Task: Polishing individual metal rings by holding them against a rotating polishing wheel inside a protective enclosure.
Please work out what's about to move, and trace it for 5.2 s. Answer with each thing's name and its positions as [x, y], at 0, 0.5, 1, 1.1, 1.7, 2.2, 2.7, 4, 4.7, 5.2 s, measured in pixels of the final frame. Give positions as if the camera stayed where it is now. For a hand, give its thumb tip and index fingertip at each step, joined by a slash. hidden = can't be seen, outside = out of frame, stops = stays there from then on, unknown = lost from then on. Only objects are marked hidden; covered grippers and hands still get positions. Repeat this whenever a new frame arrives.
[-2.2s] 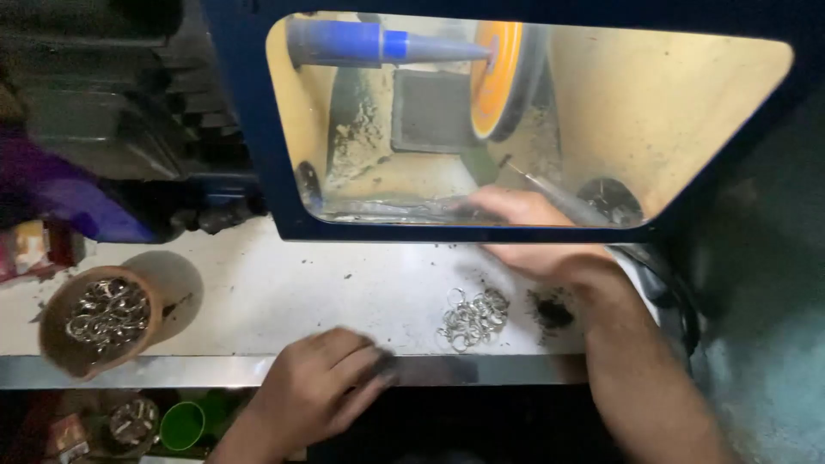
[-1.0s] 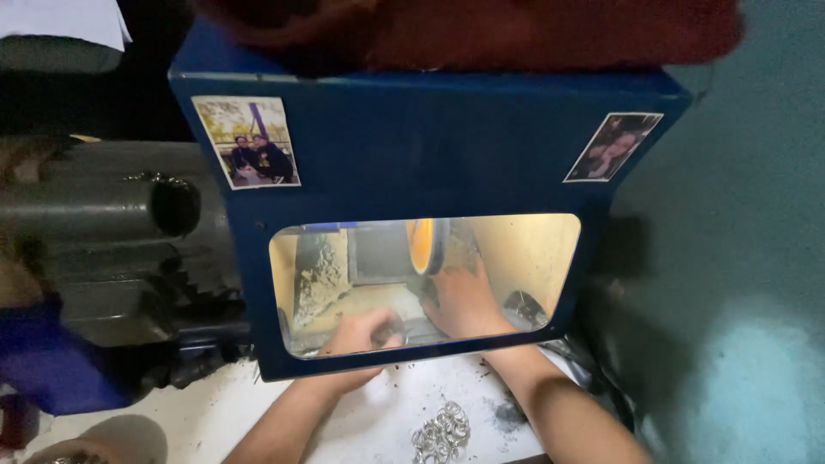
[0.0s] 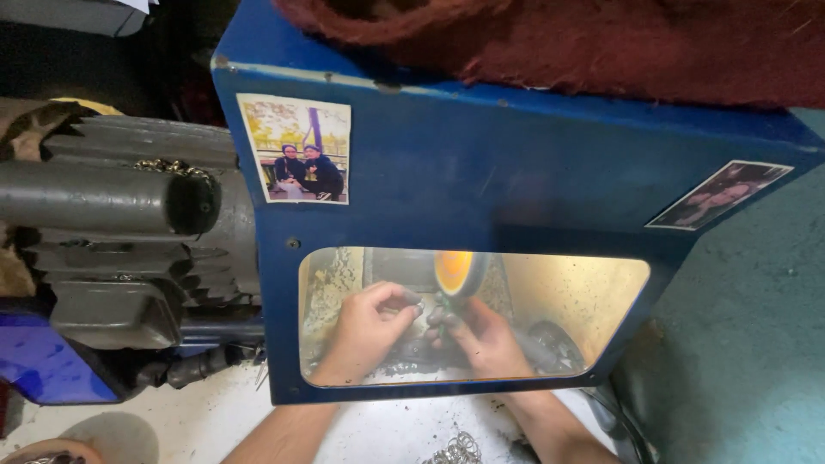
silver metal ring: [418, 307] [430, 306] [439, 308] [440, 305] [440, 298] stops
left hand: [415, 308]/[420, 303] [429, 315]/[424, 301] [440, 313]/[434, 304] [440, 307]/[437, 307] [437, 300]/[434, 304] [435, 301]/[443, 305] [439, 305]/[444, 305] [441, 302]/[446, 300] [449, 316]/[445, 307] [442, 305]/[439, 300]
right hand: [442, 316]/[433, 300] [440, 329]/[441, 300] [421, 310]/[444, 299] [432, 307]/[425, 308] [445, 300]/[429, 296] [438, 306]/[440, 308] [443, 307]/[440, 308] [445, 299]/[431, 302] [448, 308]/[438, 312] [441, 295]/[436, 304]

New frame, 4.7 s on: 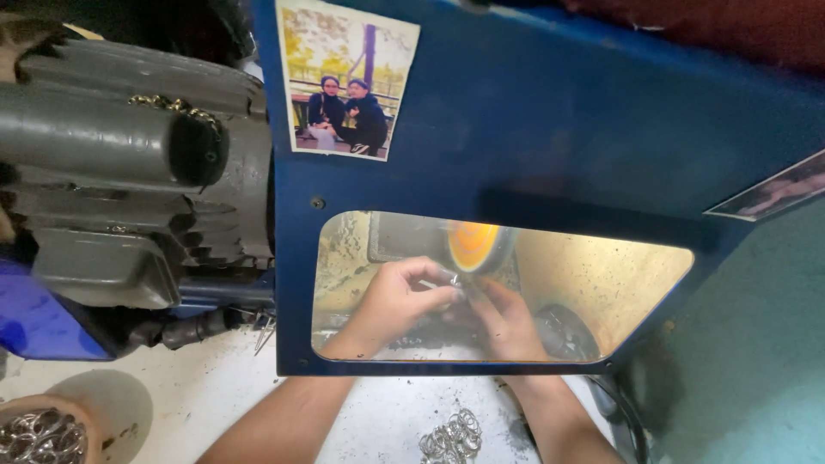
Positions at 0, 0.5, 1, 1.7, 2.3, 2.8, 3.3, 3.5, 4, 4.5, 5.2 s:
left hand: [464, 294]/[460, 285] [457, 283]/[454, 277] [468, 291]/[467, 282] [458, 298]/[459, 293] [458, 275]/[465, 277] [453, 288]/[455, 291] [460, 270]/[463, 276] [462, 277]/[470, 277] [454, 288]/[446, 304] [458, 271]/[460, 283] [456, 286]/[457, 299]
right hand: [463, 286]/[450, 290] [458, 272]/[452, 282] [466, 287]/[456, 278] [462, 291]/[461, 275] [463, 278]/[455, 280] [461, 288]/[458, 280] [460, 276]/[456, 271] [460, 278]/[463, 264] [463, 292]/[457, 287] [462, 272]/[454, 286] [463, 294]/[455, 297]

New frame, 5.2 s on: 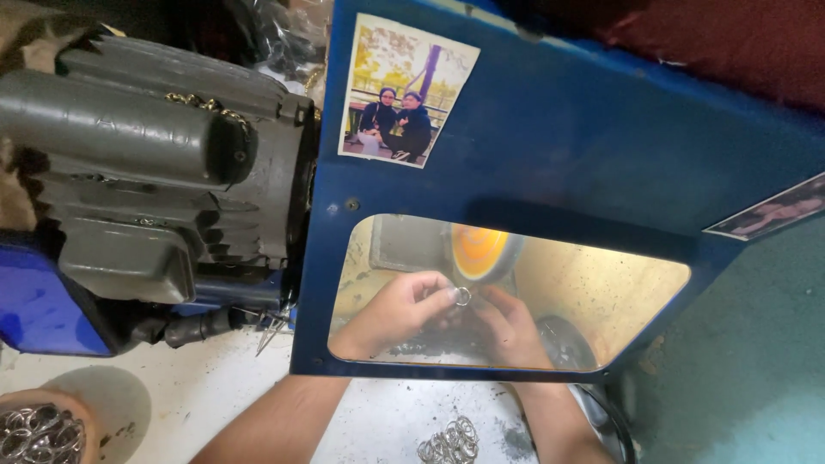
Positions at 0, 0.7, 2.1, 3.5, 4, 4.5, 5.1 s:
silver metal ring: [462, 296] [456, 278] [457, 280] [457, 279] [462, 304] [462, 288] [461, 287]
left hand: [459, 294]/[459, 307] [455, 280]/[447, 291] [461, 285]/[465, 281] [456, 282]/[456, 287] [463, 312]/[459, 298] [470, 299]/[465, 289] [470, 299]/[466, 293]
right hand: [464, 303]/[456, 305] [450, 283]/[450, 277] [455, 279]/[447, 279] [458, 285]/[455, 283] [463, 313]/[456, 315] [455, 301]/[449, 299] [461, 297]/[455, 296]

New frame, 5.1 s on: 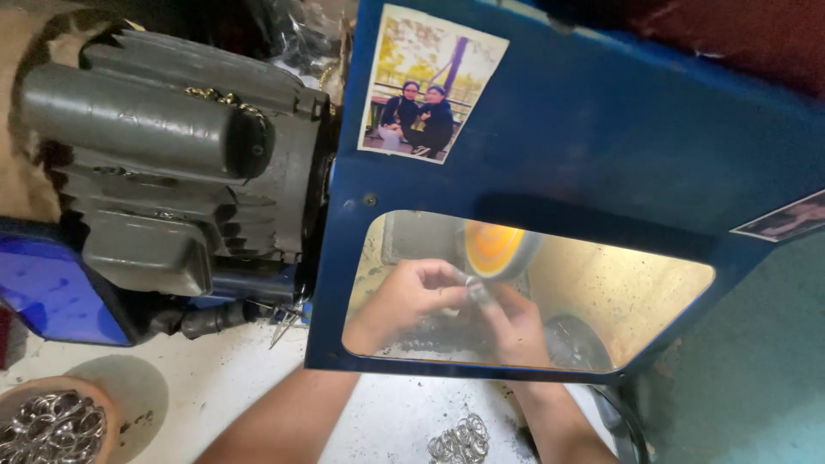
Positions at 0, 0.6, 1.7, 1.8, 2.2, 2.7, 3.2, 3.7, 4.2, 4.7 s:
silver metal ring: [473, 284] [455, 280] [425, 266] [427, 276] [427, 272] [434, 269] [469, 301] [481, 287] [481, 295] [480, 288]
left hand: [482, 296]/[478, 290] [461, 292]/[460, 280] [435, 278]/[424, 261] [437, 288]/[423, 275] [438, 285]/[425, 271] [437, 284]/[433, 272] [477, 314]/[470, 307] [497, 295]/[491, 290] [489, 306]/[485, 293] [479, 288]/[479, 284]
right hand: [472, 294]/[466, 292] [479, 290]/[474, 271] [476, 314]/[473, 292] [484, 308]/[480, 292] [466, 298]/[465, 277] [473, 307]/[482, 289] [475, 317]/[469, 304] [487, 290]/[474, 288] [480, 297]/[477, 288] [492, 302]/[496, 266]

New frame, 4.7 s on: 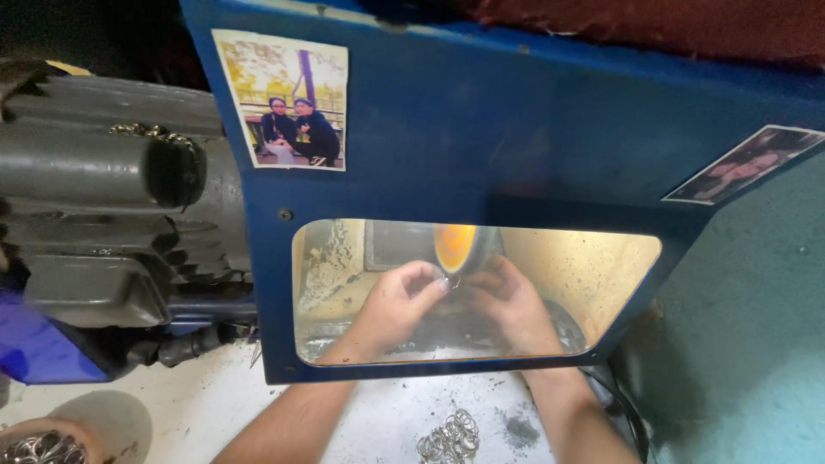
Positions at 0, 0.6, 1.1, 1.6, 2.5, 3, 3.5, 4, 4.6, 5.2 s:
silver metal ring: [452, 282] [450, 288] [442, 276] [445, 288] [446, 276] [449, 280] [451, 288] [449, 291] [449, 300] [446, 275]
left hand: [449, 283]/[451, 278] [446, 290]/[447, 290] [443, 279]/[446, 279] [446, 290]/[450, 293] [444, 278]/[452, 284] [449, 282]/[453, 287] [456, 300]/[449, 303] [451, 300]/[444, 300] [446, 302]/[445, 290] [446, 278]/[450, 276]
right hand: [467, 294]/[469, 258] [459, 303]/[487, 286] [456, 287]/[485, 284] [449, 310]/[450, 286] [443, 281]/[444, 277] [444, 289]/[449, 293] [452, 296]/[450, 297] [445, 296]/[444, 292] [450, 301]/[448, 291] [441, 280]/[439, 281]

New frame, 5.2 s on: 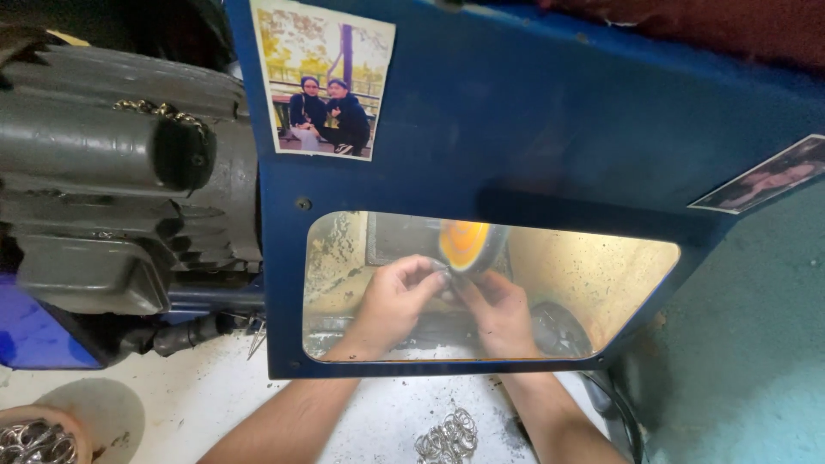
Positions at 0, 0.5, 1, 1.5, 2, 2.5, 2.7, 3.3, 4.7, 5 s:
silver metal ring: [450, 273] [457, 278] [455, 289] [452, 286] [457, 279] [460, 290] [465, 283] [470, 287] [461, 295] [462, 287]
left hand: [450, 276]/[453, 274] [456, 278]/[463, 279] [440, 279]/[451, 284] [440, 277]/[442, 272] [455, 280]/[459, 279] [452, 292]/[455, 287] [456, 288]/[461, 282] [460, 299]/[462, 286] [454, 297]/[452, 287] [461, 291]/[454, 286]
right hand: [445, 278]/[443, 278] [455, 282]/[455, 280] [446, 298]/[451, 288] [444, 301]/[447, 288] [447, 277]/[449, 279] [460, 299]/[493, 289] [464, 293]/[504, 286] [472, 302]/[512, 312] [462, 303]/[464, 298] [469, 284]/[466, 285]

